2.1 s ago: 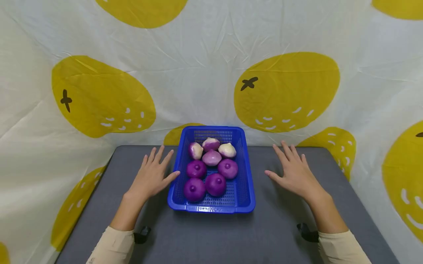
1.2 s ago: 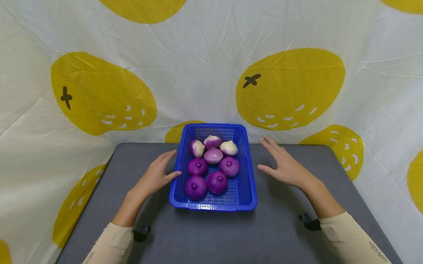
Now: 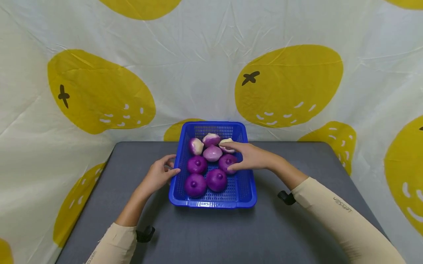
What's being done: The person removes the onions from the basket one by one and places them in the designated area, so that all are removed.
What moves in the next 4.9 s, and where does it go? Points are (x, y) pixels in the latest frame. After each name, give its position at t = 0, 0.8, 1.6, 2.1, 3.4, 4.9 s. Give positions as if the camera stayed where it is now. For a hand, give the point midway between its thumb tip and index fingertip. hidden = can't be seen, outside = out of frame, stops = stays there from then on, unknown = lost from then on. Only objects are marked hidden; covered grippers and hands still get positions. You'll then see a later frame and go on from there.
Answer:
purple onion: (217, 180) (217, 180) (216, 182) (216, 185) (230, 154) (260, 144)
right hand: (228, 158) (218, 175) (217, 183) (216, 186) (230, 153) (263, 140)

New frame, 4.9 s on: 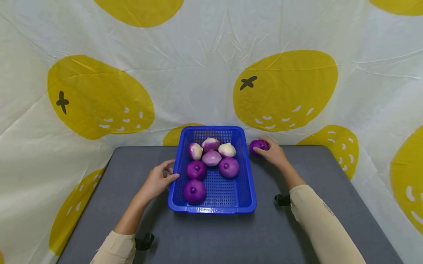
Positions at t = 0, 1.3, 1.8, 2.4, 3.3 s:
right hand: (262, 143) (259, 147) (260, 142) (242, 142) (200, 167)

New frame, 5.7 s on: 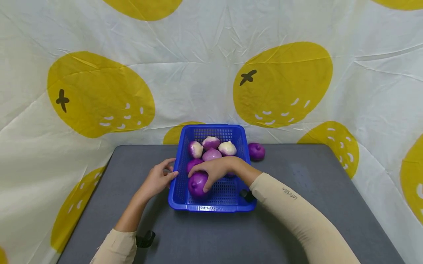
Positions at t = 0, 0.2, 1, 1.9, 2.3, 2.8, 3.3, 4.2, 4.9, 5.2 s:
purple onion: (199, 184) (202, 179) (224, 153) (267, 139) (280, 141) (281, 147) (277, 150) (275, 151) stops
right hand: (200, 186) (203, 180) (226, 152) (273, 137) (287, 139) (288, 144) (284, 147) (283, 149) (285, 148) (288, 140)

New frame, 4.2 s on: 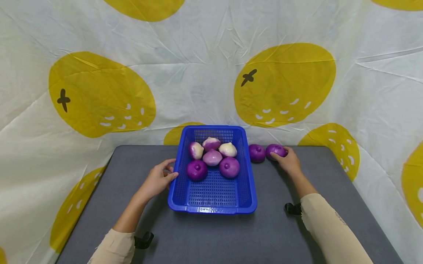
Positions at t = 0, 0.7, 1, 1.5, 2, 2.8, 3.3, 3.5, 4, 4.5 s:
right hand: (283, 150) (285, 149) (288, 141) (271, 128) (239, 125) (200, 146) (197, 162) (196, 166) (194, 176) (193, 179)

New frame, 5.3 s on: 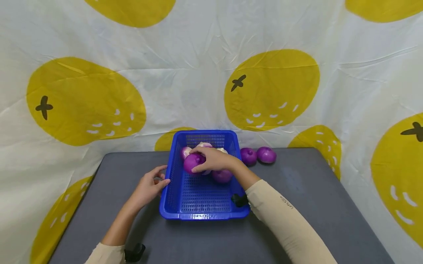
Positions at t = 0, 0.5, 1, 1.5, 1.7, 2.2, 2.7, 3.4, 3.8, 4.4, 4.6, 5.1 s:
purple onion: (194, 164) (214, 147) (248, 137) (275, 139) (282, 142) (287, 146) (287, 151) (286, 155) stops
right hand: (194, 163) (216, 146) (251, 134) (279, 136) (285, 137) (292, 142) (294, 147) (294, 150) (294, 151) (293, 137) (285, 133) (255, 134)

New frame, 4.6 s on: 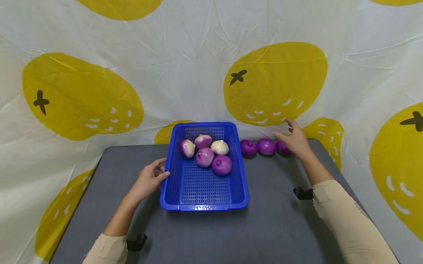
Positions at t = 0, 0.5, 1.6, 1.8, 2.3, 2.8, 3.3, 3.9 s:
purple onion: (221, 165) (221, 165) (221, 165) (221, 165) (220, 167) (221, 168) (220, 162) (226, 149)
right hand: (285, 125) (255, 127) (217, 161) (219, 163) (221, 169) (221, 170) (219, 164) (225, 151)

